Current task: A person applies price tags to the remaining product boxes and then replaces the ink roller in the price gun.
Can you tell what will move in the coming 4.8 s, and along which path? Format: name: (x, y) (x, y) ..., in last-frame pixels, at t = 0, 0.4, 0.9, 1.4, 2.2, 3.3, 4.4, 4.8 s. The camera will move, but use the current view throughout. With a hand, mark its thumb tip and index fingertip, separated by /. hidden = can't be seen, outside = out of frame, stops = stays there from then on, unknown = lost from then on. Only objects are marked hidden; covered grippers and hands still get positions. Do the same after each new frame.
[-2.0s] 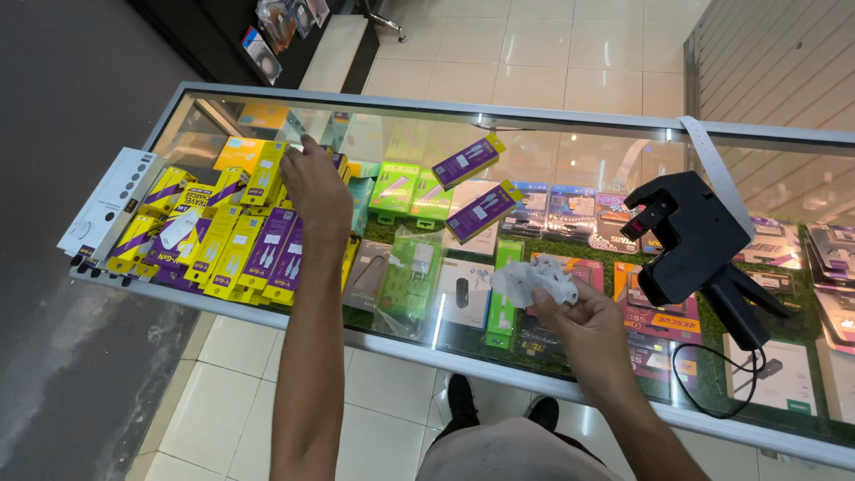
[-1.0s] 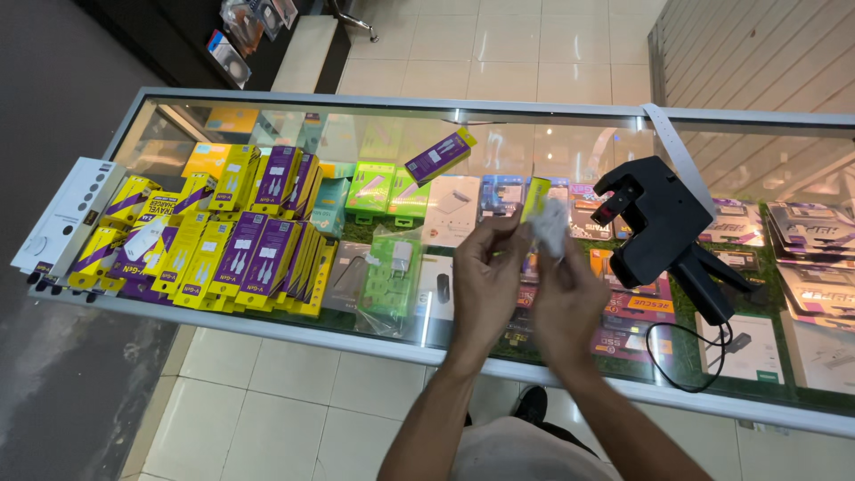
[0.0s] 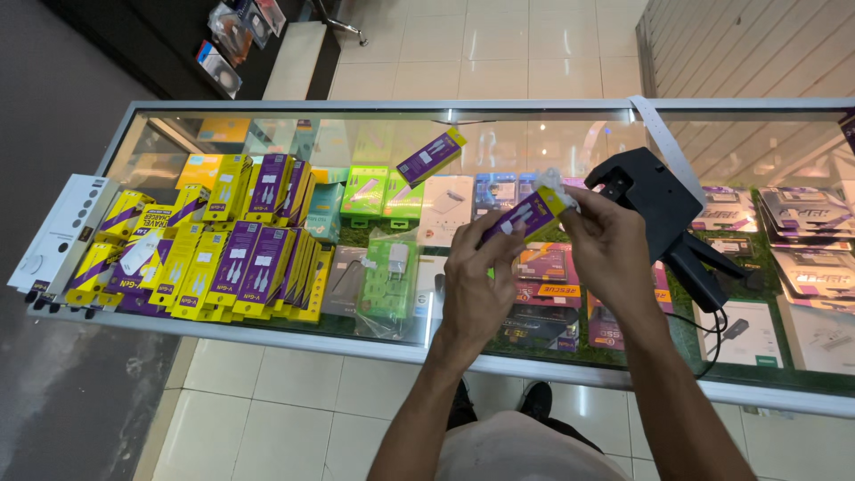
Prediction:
purple and yellow cable box: (524, 218) (504, 208) (548, 213) (533, 222) (560, 224) (388, 226) (317, 202) (317, 202)
crumpled white tissue: (554, 184) (552, 234) (522, 228) (598, 167) hidden (474, 277) (473, 265) (483, 260)
left hand: (515, 247)/(525, 248) (500, 237)/(499, 225) (531, 258)/(498, 214) (528, 256)/(491, 205) (550, 254)/(551, 248) (406, 231)/(368, 184) (396, 183)/(390, 141) (441, 171)/(436, 147)
right hand: (564, 213)/(557, 190) (576, 260)/(560, 237) (545, 274)/(521, 244) (613, 200)/(608, 173) (550, 253)/(548, 233) (470, 299)/(490, 283) (487, 342)/(457, 305) (530, 313)/(475, 294)

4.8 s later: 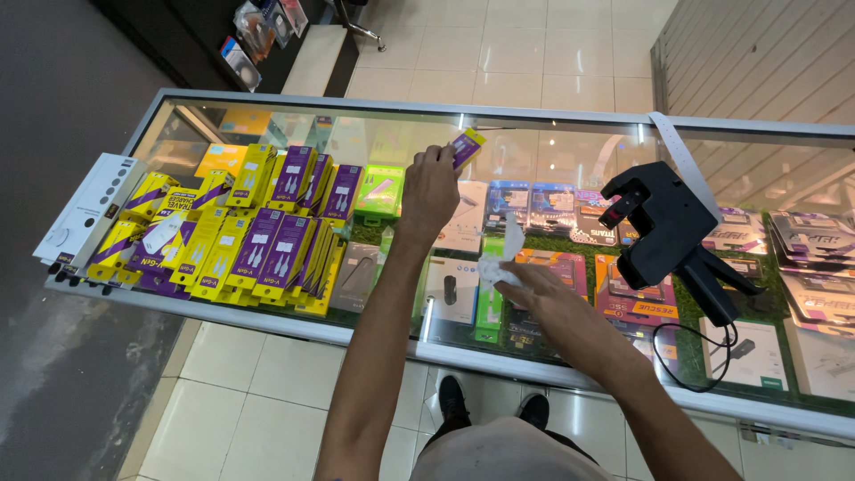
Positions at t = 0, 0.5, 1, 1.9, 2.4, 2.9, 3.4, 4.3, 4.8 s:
purple and yellow cable box: (462, 150) (523, 186) (550, 211) (570, 228) (545, 229) (521, 221) (546, 215) (557, 202) (568, 216)
crumpled white tissue: (500, 262) (546, 197) (604, 201) (585, 186) (578, 221) (559, 223) (575, 203) (574, 206) (582, 163)
left hand: (462, 173)/(458, 151) (522, 213)/(507, 179) (546, 234)/(545, 196) (563, 257)/(566, 220) (528, 256)/(533, 217) (512, 252)/(490, 202) (544, 250)/(514, 204) (542, 236)/(542, 213) (553, 250)/(554, 224)
right hand: (544, 317)/(490, 295) (539, 225)/(552, 201) (594, 228)/(612, 206) (595, 211)/(603, 178) (592, 233)/(580, 214) (587, 251)/(567, 244) (587, 221)/(558, 198) (590, 215)/(597, 187) (597, 204)/(590, 180)

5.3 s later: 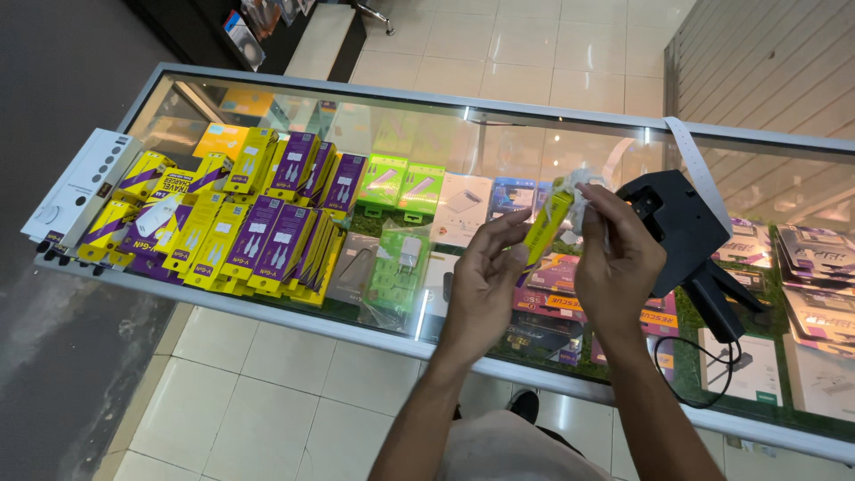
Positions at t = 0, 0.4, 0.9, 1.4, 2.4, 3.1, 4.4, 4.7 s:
purple and yellow cable box: (546, 226) (516, 224) (491, 207) (392, 184) (343, 173) stops
crumpled white tissue: (577, 203) (539, 260) (537, 233) (507, 251) (524, 243) (617, 269) (670, 316) (670, 316)
black price gun: (681, 240) (681, 240) (681, 240) (681, 240) (681, 240) (681, 240) (727, 272) (716, 278)
white label backing strip: (699, 170) (699, 170) (699, 170) (699, 170) (699, 170) (699, 170) (710, 144) (702, 147)
left hand: (524, 255)/(524, 217) (490, 244)/(523, 222) (486, 222)/(443, 188) (416, 199)/(365, 160) (443, 201)/(427, 164) (599, 298)/(618, 285) (739, 262)/(731, 185) (684, 240)/(681, 194)
right hand: (598, 218)/(586, 197) (549, 240)/(530, 218) (511, 244)/(520, 224) (487, 272)/(490, 233) (535, 260)/(527, 238) (619, 310)/(623, 265) (763, 341)/(754, 243) (799, 350)/(729, 249)

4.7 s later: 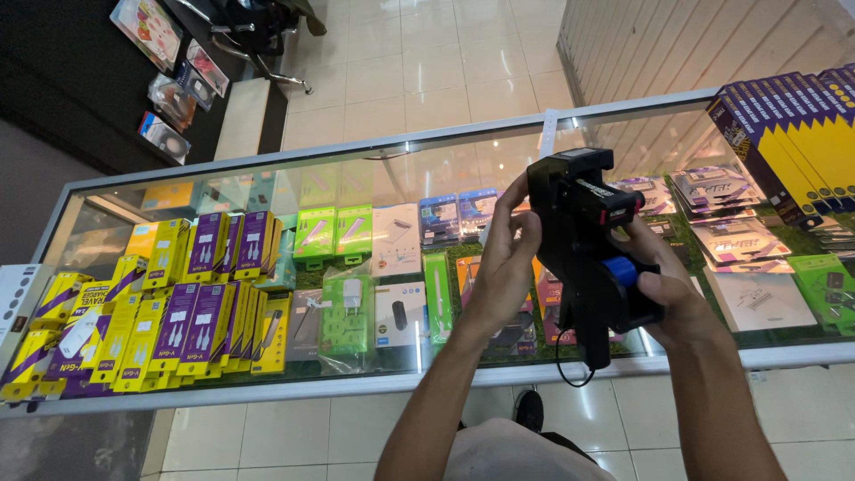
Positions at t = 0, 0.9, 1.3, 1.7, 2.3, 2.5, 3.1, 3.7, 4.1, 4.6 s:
black price gun: (588, 243) (595, 208) (610, 183) (622, 169) (635, 169) (633, 170) (593, 202) (573, 171) (535, 193) (503, 180)
white label backing strip: (548, 136) (496, 159) (487, 170) hidden hidden hidden hidden (531, 238) (532, 238) (514, 237)
left hand: (533, 222)/(532, 182) (545, 190)/(546, 209) (575, 219)/(537, 216) (569, 222)/(567, 211) (570, 216)/(582, 220) (566, 220)/(577, 220) (541, 238)/(549, 227) (495, 177)/(523, 163) (511, 163)/(530, 159) (470, 168)/(473, 162)
right hand: (643, 287)/(588, 216) (697, 194)/(605, 204) (633, 211)/(603, 238) (642, 200)/(601, 198) (621, 204)/(630, 187) (630, 209)/(636, 192) (526, 247)/(573, 239) (604, 194)/(563, 218) (571, 198)/(544, 245) (694, 179)/(678, 202)

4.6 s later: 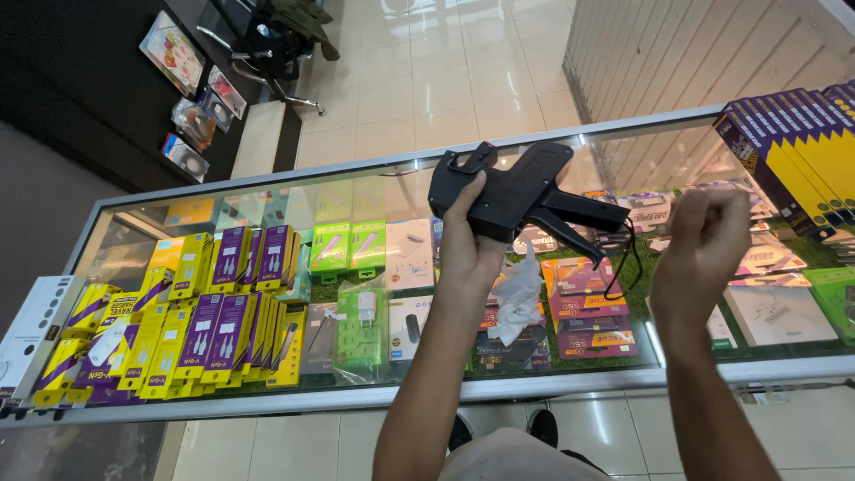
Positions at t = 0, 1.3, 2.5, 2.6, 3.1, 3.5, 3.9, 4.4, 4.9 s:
black price gun: (514, 196) (499, 193) (507, 224) (514, 230) (554, 249) (559, 256) (565, 252) (562, 256) (555, 263)
white label backing strip: (528, 250) (495, 257) (703, 244) stops
left hand: (484, 185)/(485, 179) (487, 205)/(473, 186) (512, 177)/(476, 191) (522, 188)/(474, 202) (564, 282)/(549, 200) (553, 264)/(550, 226) (548, 252)/(554, 220) (549, 248)/(552, 216) (553, 292)/(524, 200)
right hand: (702, 193)/(687, 215) (510, 273)/(497, 272) (553, 259)/(558, 194) (525, 302)/(544, 199) (546, 272)/(560, 219) (553, 276)/(556, 221) (560, 269)/(571, 195) (558, 265)/(568, 190) (543, 293)/(573, 184)

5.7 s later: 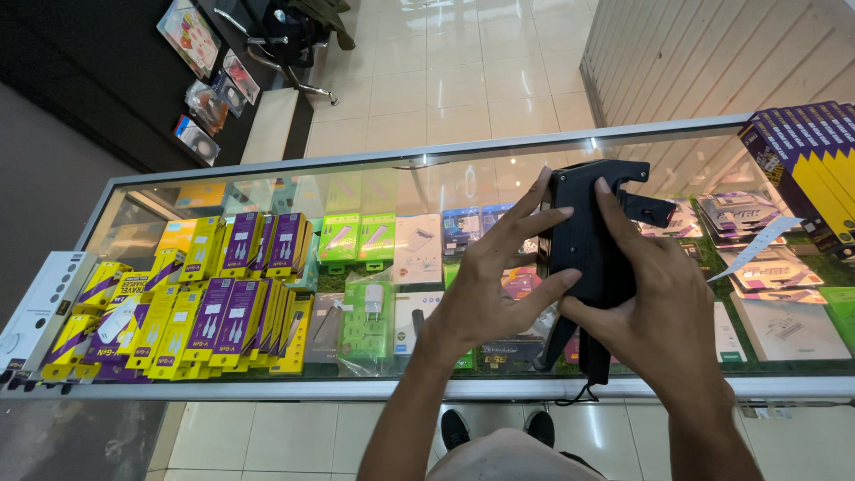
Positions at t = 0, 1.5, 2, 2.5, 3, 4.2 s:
black price gun: (592, 247) (552, 245) (531, 276) (522, 308) (521, 325) (525, 291)
left hand: (574, 285)/(570, 222) (560, 279)/(496, 187) (490, 226)/(517, 220) (479, 236)/(528, 195) (461, 284)/(517, 248) (476, 221)/(526, 178)
right hand: (564, 301)/(605, 190) (544, 306)/(565, 202) (571, 401)/(610, 239) (556, 462)/(552, 373) (562, 461)/(552, 426) (556, 456)/(559, 381)

